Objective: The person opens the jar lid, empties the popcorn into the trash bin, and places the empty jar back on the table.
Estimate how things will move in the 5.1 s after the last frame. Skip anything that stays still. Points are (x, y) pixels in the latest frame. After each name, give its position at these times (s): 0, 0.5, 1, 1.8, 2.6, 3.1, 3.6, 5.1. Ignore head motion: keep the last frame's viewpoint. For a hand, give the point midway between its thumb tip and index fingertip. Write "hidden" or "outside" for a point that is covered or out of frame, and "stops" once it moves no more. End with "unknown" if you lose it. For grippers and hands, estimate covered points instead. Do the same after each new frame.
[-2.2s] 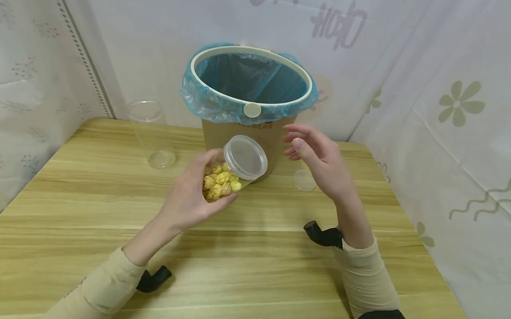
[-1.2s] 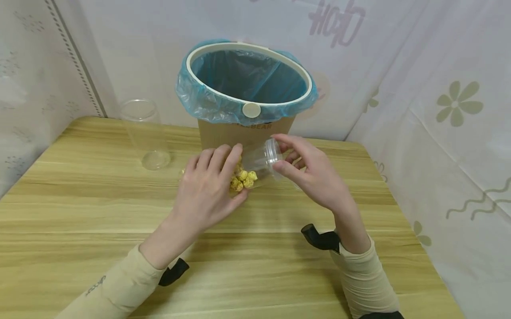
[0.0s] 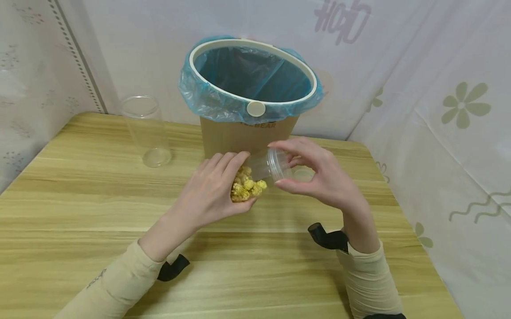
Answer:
clear plastic jar: (248, 175) (246, 176) (244, 170) (242, 181) (240, 190) (235, 180) (237, 179) (237, 175)
clear plastic jar lid: (279, 166) (278, 166) (278, 164) (275, 170) (278, 178) (282, 175) (300, 170) (324, 183)
yellow popcorn: (246, 186) (243, 182) (244, 177) (241, 185) (238, 197) (234, 186) (234, 182) (232, 179)
left hand: (245, 178) (242, 175) (241, 170) (243, 179) (242, 193) (235, 182) (234, 180) (234, 177)
right hand: (268, 166) (271, 165) (270, 153) (268, 176) (271, 190) (277, 178) (297, 170) (316, 181)

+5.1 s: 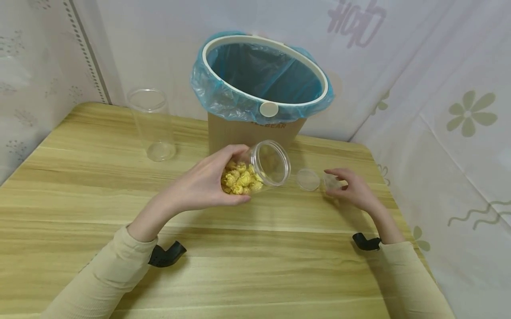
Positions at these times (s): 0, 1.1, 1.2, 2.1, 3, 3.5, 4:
clear plastic jar: (246, 175) (221, 151) (219, 149) (202, 111) (188, 72) (191, 51) (198, 32)
clear plastic jar lid: (329, 184) (334, 188) (338, 190) stops
yellow popcorn: (240, 178) (214, 159) (212, 156) (195, 121) (177, 81) (180, 60) (188, 38)
left hand: (243, 176) (217, 153) (214, 150) (199, 114) (178, 72) (182, 50) (188, 27)
right hand: (320, 182) (322, 183) (324, 179) (336, 116) (317, 73) (311, 78) (310, 82)

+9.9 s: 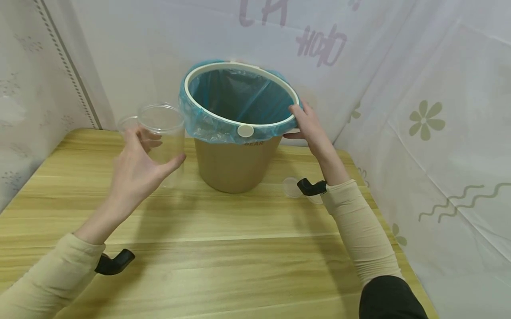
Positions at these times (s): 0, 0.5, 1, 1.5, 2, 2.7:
clear plastic jar: (164, 144) (171, 155) (175, 161) stops
left hand: (159, 145) (165, 153) (170, 161) stops

